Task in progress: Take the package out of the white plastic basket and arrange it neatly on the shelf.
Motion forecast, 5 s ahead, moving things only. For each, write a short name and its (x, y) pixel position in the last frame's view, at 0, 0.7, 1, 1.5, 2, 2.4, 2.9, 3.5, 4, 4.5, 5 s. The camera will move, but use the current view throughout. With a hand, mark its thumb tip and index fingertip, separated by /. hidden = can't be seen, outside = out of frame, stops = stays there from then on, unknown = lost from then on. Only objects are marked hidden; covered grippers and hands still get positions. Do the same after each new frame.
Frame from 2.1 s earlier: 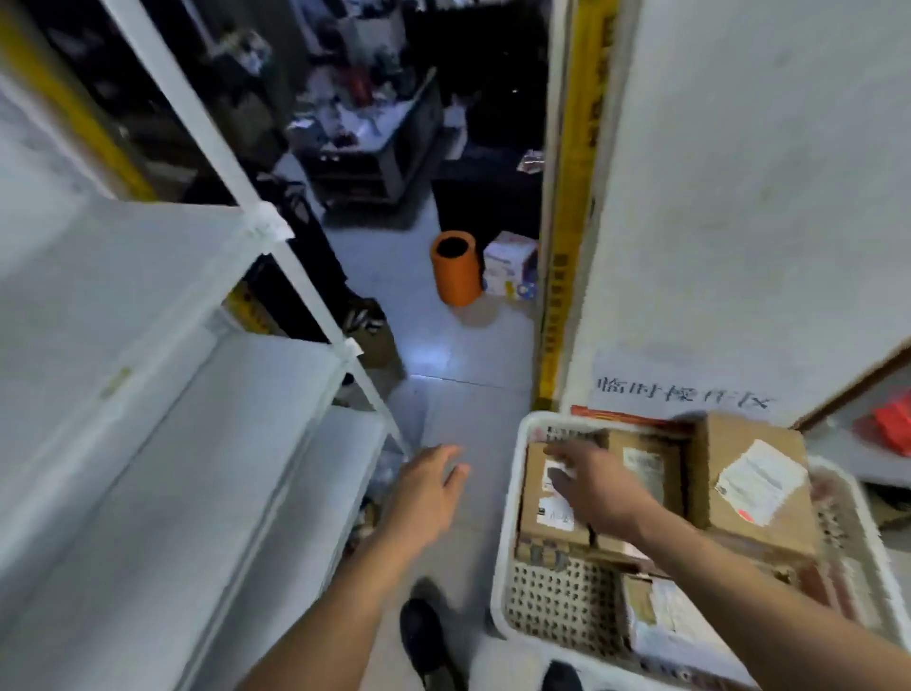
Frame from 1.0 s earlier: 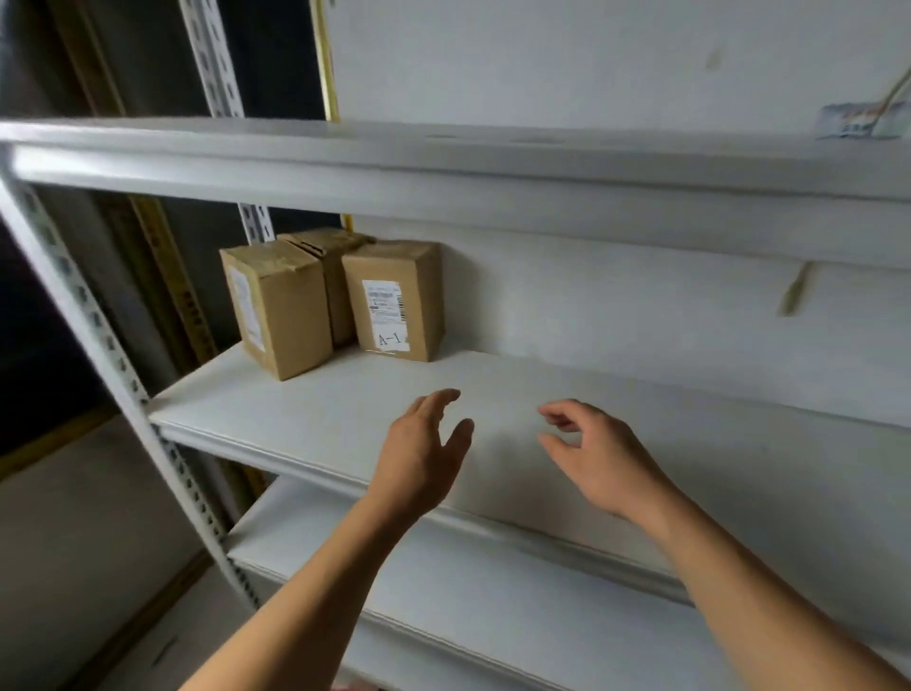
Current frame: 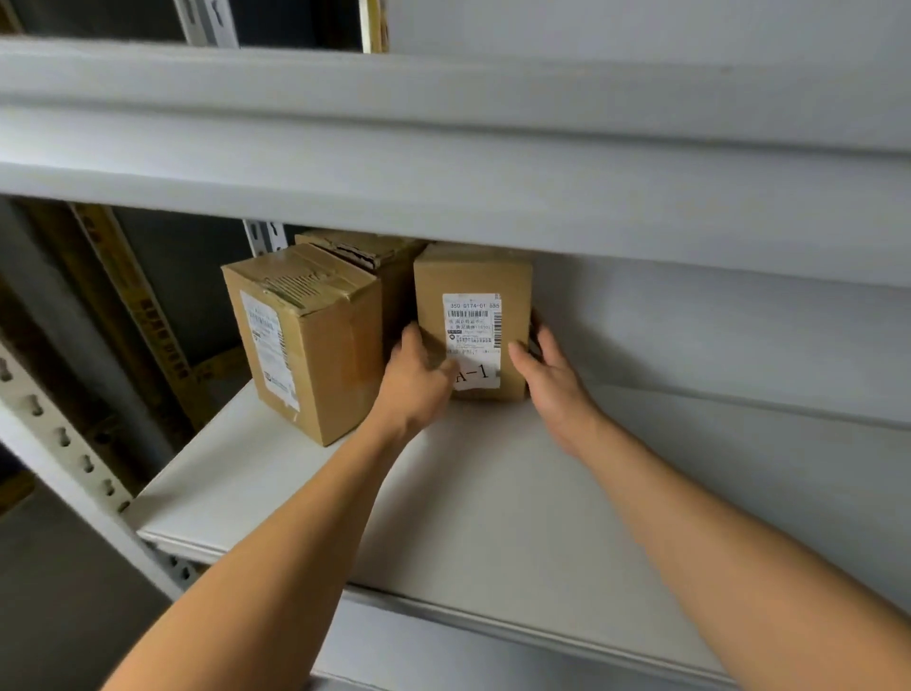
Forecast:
cardboard box marked A-1: (474, 325) (888, 468) outside hidden hidden hidden hidden hidden hidden hidden hidden
left hand: (453, 358)/(434, 337) (861, 464)/(826, 394) outside unknown
right hand: (505, 345)/(520, 314) outside outside unknown

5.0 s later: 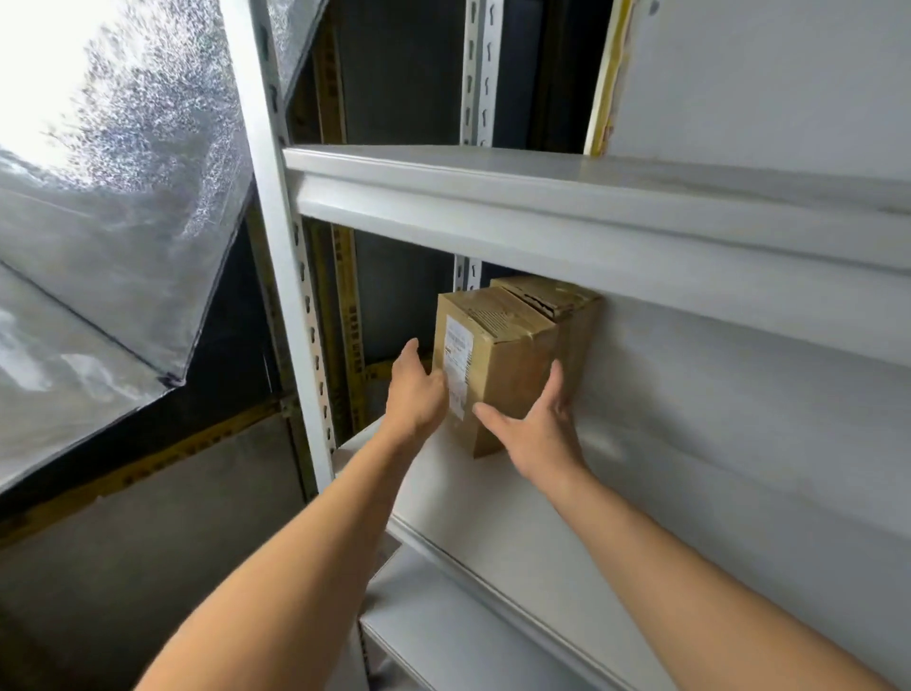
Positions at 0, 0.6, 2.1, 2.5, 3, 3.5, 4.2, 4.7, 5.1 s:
taped cardboard box with white label: (494, 370) (537, 402) hidden hidden hidden hidden hidden hidden hidden
left hand: (455, 359)/(416, 331) (493, 380)/(493, 372) unknown
right hand: (475, 407)/(556, 360) (577, 408)/(614, 375) unknown

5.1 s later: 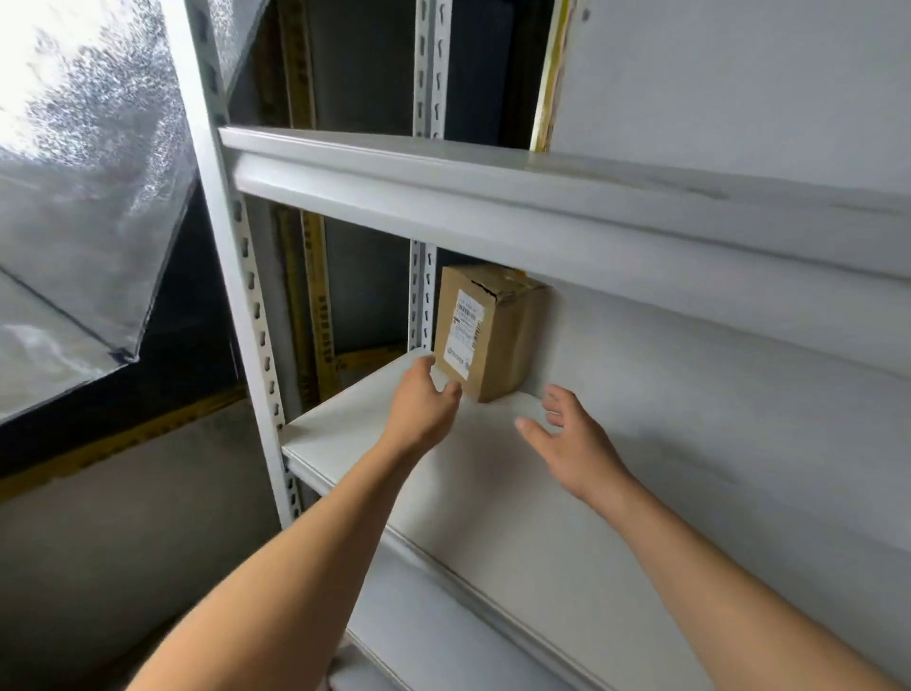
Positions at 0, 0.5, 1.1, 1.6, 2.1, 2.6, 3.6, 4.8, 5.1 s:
cardboard box with torn top edge: (488, 331) (504, 335) (581, 414) outside hidden hidden hidden hidden hidden
left hand: (459, 376)/(434, 352) (448, 352)/(446, 320) (546, 420)/(550, 387) outside unknown
right hand: (516, 419)/(544, 386) (472, 357)/(533, 333) (636, 435)/(615, 426) outside unknown

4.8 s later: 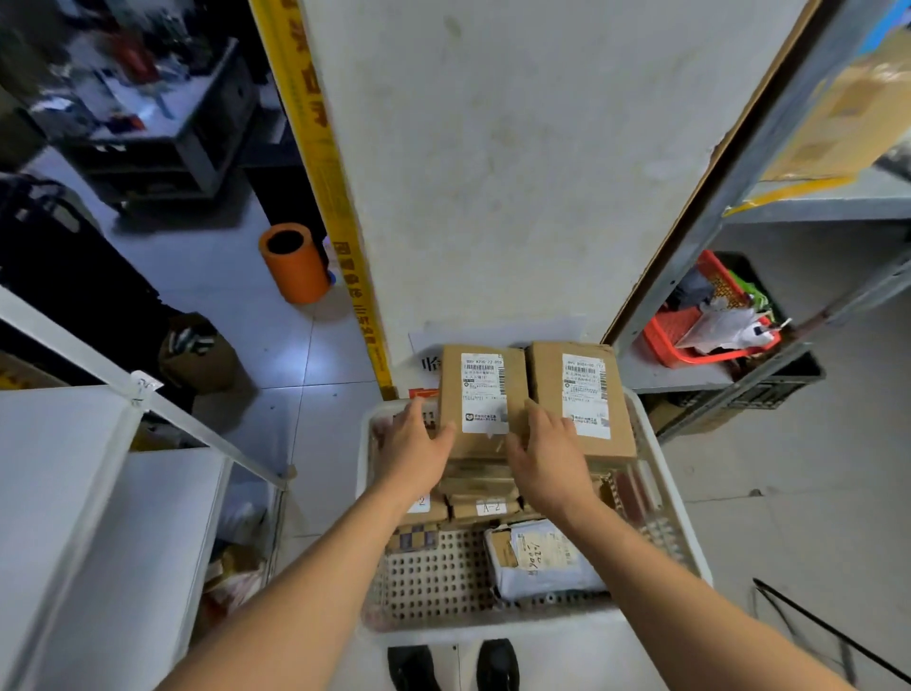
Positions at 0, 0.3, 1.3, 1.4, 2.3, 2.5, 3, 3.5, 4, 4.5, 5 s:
taped cardboard box with white label: (483, 402) (481, 399) (438, 410) (398, 414) hidden hidden outside outside outside outside outside
left hand: (452, 417)/(426, 395) (465, 416)/(442, 409) (418, 455)/(398, 417) (381, 464)/(351, 419) unknown
right hand: (513, 435)/(517, 426) (497, 421)/(514, 418) (482, 436)/(483, 396) (451, 431)/(440, 393) outside outside outside outside outside outside outside

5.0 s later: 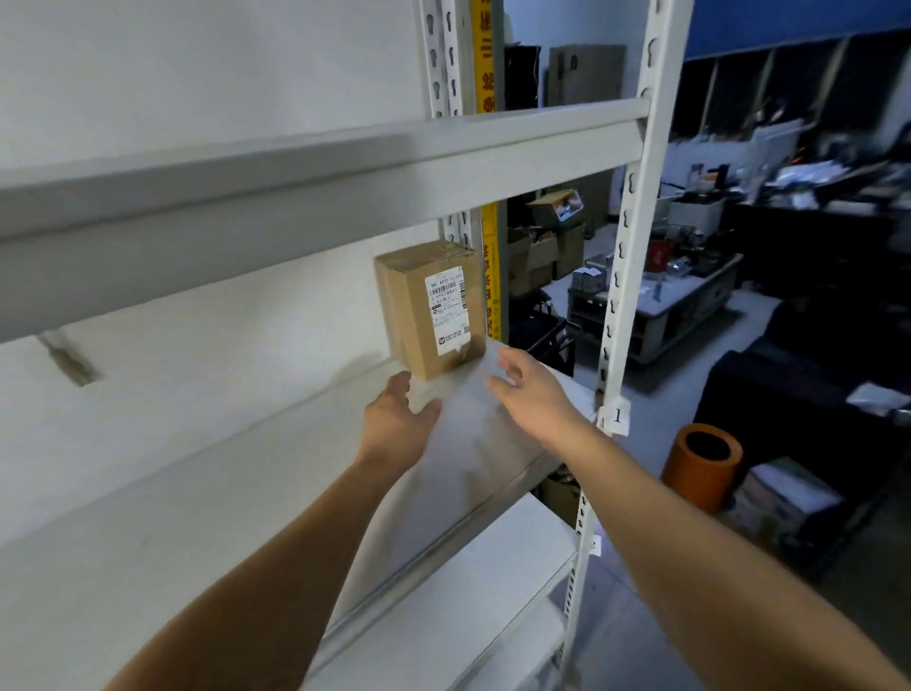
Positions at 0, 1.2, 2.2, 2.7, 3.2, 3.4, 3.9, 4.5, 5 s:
cardboard box with torn top edge: hidden hidden outside outside outside (156, 610) (285, 419) (347, 350) (352, 342)
left hand: (436, 398)/(406, 377) outside outside outside outside/(148, 628) (143, 681)/(75, 579) (277, 493)/(228, 428) (342, 412)/(297, 360) (350, 406)/(302, 355)

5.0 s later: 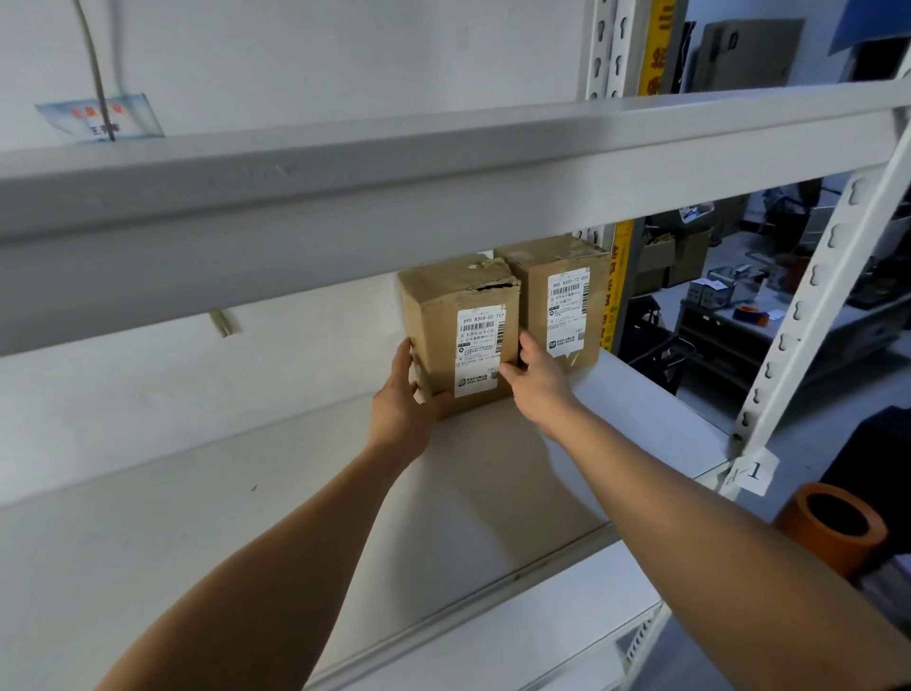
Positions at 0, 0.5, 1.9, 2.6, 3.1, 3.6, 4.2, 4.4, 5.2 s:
cardboard box with slanted red-marked label: hidden hidden hidden hidden hidden outside outside (153, 660) (321, 399)
left hand: (452, 398)/(413, 339) (463, 465)/(446, 428) unknown
right hand: (502, 366)/(511, 327) (541, 449)/(546, 413) unknown

